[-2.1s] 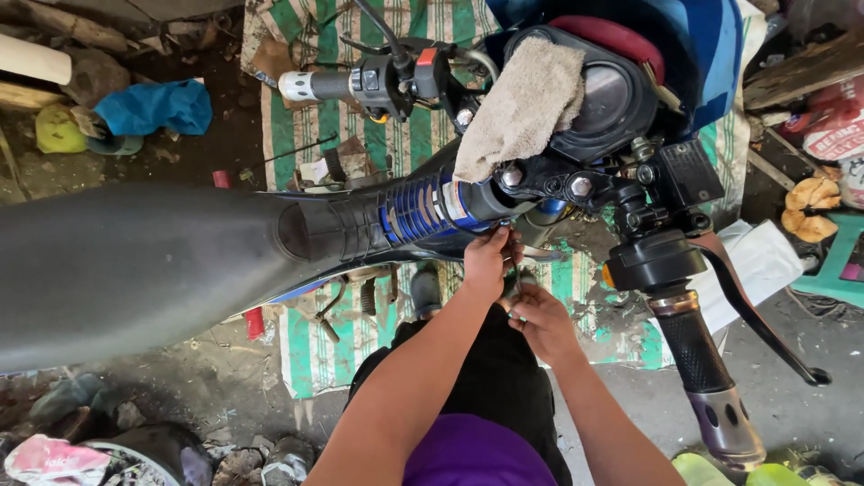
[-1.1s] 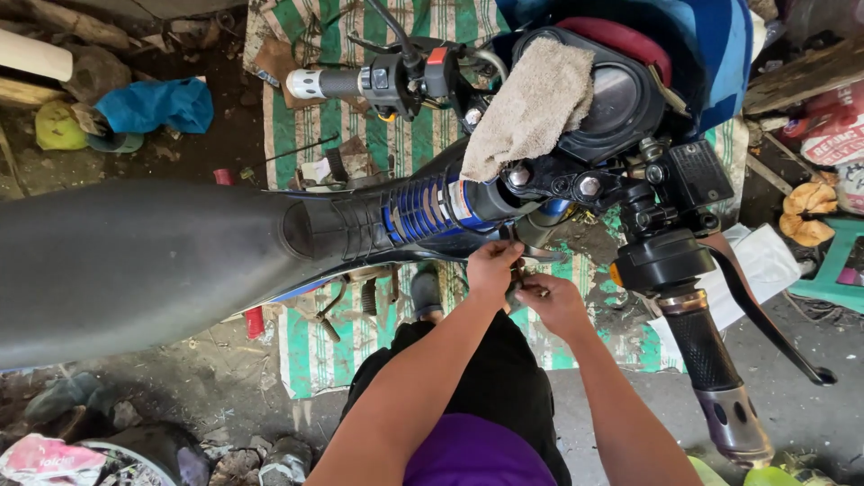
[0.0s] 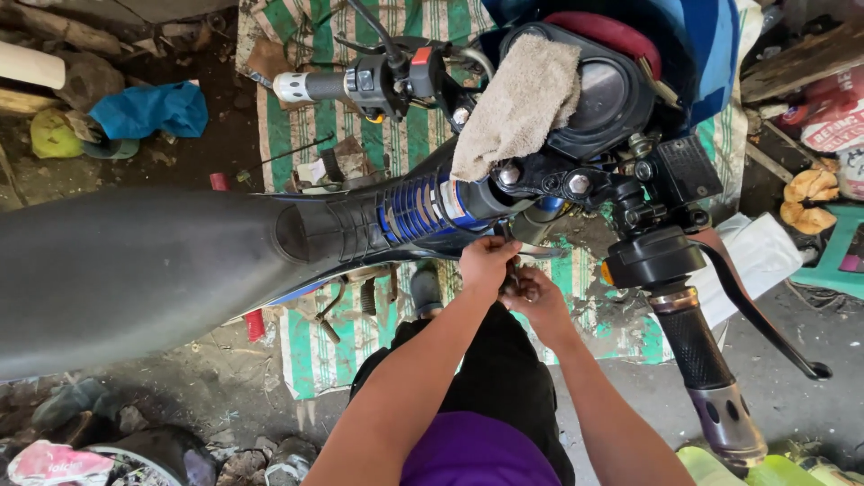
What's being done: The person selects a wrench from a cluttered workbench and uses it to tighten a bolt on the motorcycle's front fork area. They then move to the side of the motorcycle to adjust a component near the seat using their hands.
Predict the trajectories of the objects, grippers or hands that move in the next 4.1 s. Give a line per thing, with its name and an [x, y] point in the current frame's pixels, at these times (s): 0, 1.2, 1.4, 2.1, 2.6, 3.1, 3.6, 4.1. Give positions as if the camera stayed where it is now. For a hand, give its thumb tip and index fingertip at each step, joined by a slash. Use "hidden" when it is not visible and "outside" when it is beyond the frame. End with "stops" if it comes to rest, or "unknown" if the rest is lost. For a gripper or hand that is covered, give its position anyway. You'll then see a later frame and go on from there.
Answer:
L-shaped metal hex wrench: [513, 277] [512, 272] [515, 272] [521, 283] [522, 282] [520, 280] [514, 313] [437, 313]
left hand: [520, 244]/[509, 244] [514, 240]/[515, 240] [518, 239]/[511, 241] [510, 236]/[513, 240] [508, 221]/[512, 229] [501, 225]/[508, 236] [499, 261]/[508, 251] [375, 285]/[380, 282]
right hand: [503, 301]/[516, 275] [514, 278]/[510, 270] [513, 278]/[514, 269] [517, 272]/[516, 261] [508, 276]/[513, 266] [511, 275]/[513, 264] [505, 298]/[504, 284] [444, 318]/[443, 309]

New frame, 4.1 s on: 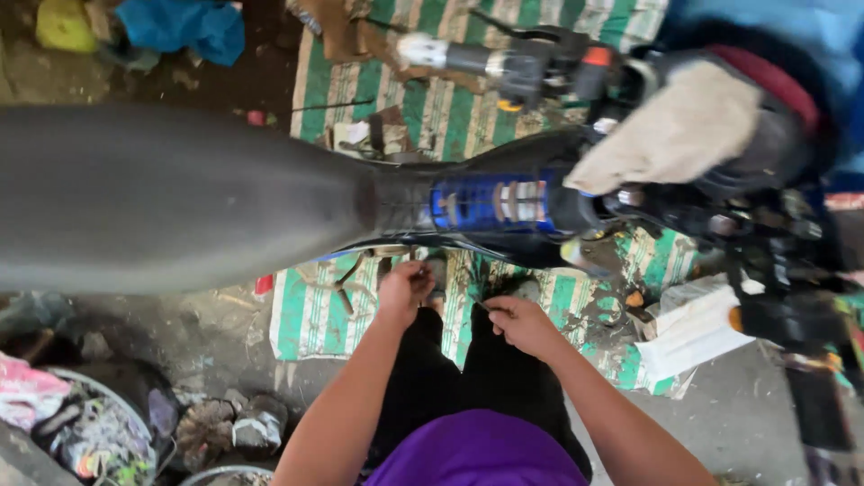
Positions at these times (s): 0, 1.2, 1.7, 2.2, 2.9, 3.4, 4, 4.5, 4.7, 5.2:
L-shaped metal hex wrench: [483, 306] [412, 212] [417, 220] [430, 216] [432, 217] [436, 213] [434, 212] [431, 214] [433, 213] [441, 216]
left hand: [418, 265]/[423, 263] [391, 267]/[399, 266] [413, 244]/[415, 240] [414, 234]/[413, 234] [417, 240]/[415, 243] [419, 243]/[416, 241] [422, 241]/[426, 243] [419, 244]/[421, 243] [432, 248]/[434, 248] [456, 242]/[464, 245]
right hand: [492, 314]/[488, 304] [409, 204]/[414, 200] [417, 212]/[418, 216] [431, 204]/[430, 206] [438, 201]/[442, 202] [446, 200]/[448, 199] [439, 201]/[446, 198] [436, 204]/[444, 205] [438, 202]/[446, 204] [432, 203]/[438, 206]

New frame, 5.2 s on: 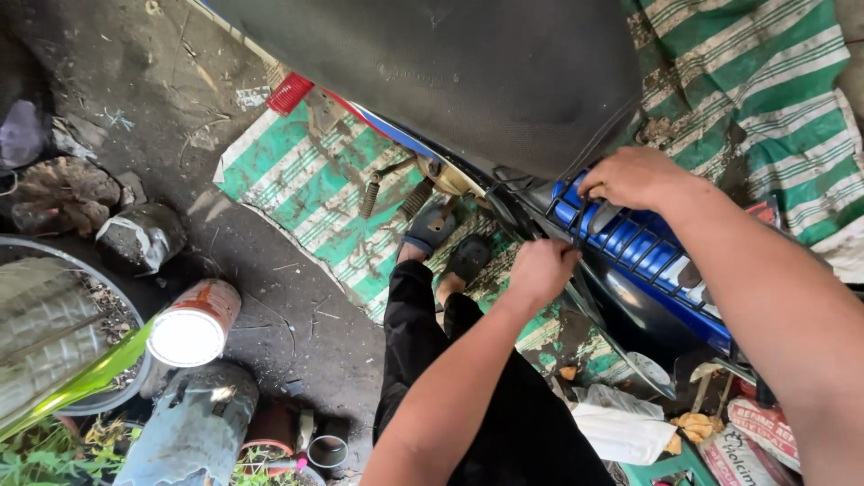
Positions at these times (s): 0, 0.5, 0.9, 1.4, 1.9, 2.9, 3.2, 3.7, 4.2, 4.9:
left hand: [578, 254]/[574, 261] [560, 231]/[559, 230] [579, 190]/[581, 189] [580, 187]/[574, 189] [582, 175]/[574, 180] [588, 178]/[586, 181] [588, 178]/[582, 179] [583, 179]/[574, 192] [596, 182]/[584, 185] [602, 186]/[588, 177]
right hand: [589, 191]/[586, 198] [596, 175]/[600, 175] [588, 148]/[601, 155] [582, 153]/[585, 152] [561, 156]/[572, 154] [589, 164]/[582, 162] [581, 162]/[590, 158] [599, 183]/[567, 192] [583, 172]/[593, 179] [582, 170]/[581, 171]

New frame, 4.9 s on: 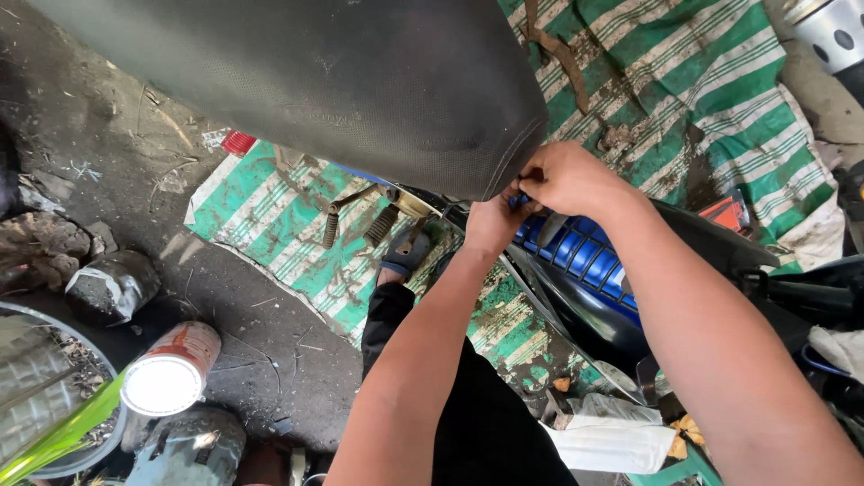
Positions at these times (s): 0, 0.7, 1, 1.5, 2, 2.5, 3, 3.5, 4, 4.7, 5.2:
L-shaped metal hex wrench: hidden hidden hidden hidden hidden [548, 176] hidden hidden hidden hidden [518, 331]
left hand: [540, 199]/[529, 191] [538, 200]/[527, 215] [545, 196]/[540, 199] [527, 190]/[519, 212] [534, 195]/[528, 206] [529, 197]/[529, 201] [541, 198]/[540, 183] [545, 198]/[531, 176] [547, 201]/[534, 181] [534, 197]/[529, 192] [531, 196]/[530, 191]
right hand: [516, 186]/[518, 186] [517, 185]/[515, 182] [512, 175]/[523, 159] [529, 189]/[511, 203] [522, 178]/[518, 177] [548, 184]/[539, 154] [518, 323]/[498, 303] [506, 349]/[486, 335] [503, 349]/[479, 336] [502, 345]/[481, 334] [521, 337]/[500, 324]

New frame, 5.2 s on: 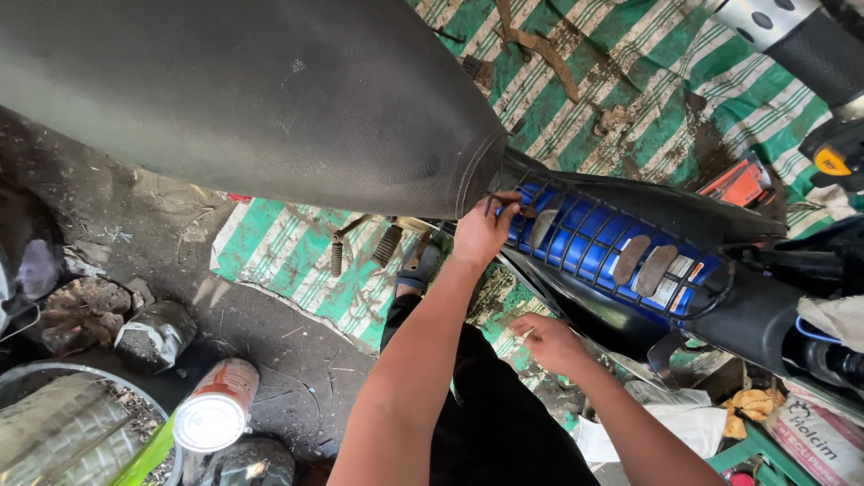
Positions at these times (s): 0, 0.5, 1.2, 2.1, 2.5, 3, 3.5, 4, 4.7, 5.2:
L-shaped metal hex wrench: [527, 335] hidden hidden hidden [541, 339] [544, 333] [533, 328] [523, 328] stops
left hand: [516, 203]/[515, 198] [517, 198]/[514, 199] [516, 202]/[516, 201] [517, 218]/[530, 202] [527, 209]/[527, 212] [513, 206]/[523, 203] [517, 212]/[529, 196] [521, 210]/[524, 208] [524, 213]/[517, 212] [521, 213]/[526, 210]
right hand: [530, 340]/[508, 330] [544, 209]/[544, 205] [538, 168]/[526, 165] [552, 340]/[538, 338] [537, 350]/[520, 352] [539, 346]/[524, 349] [529, 339]/[515, 342] [517, 344]/[507, 347] stops

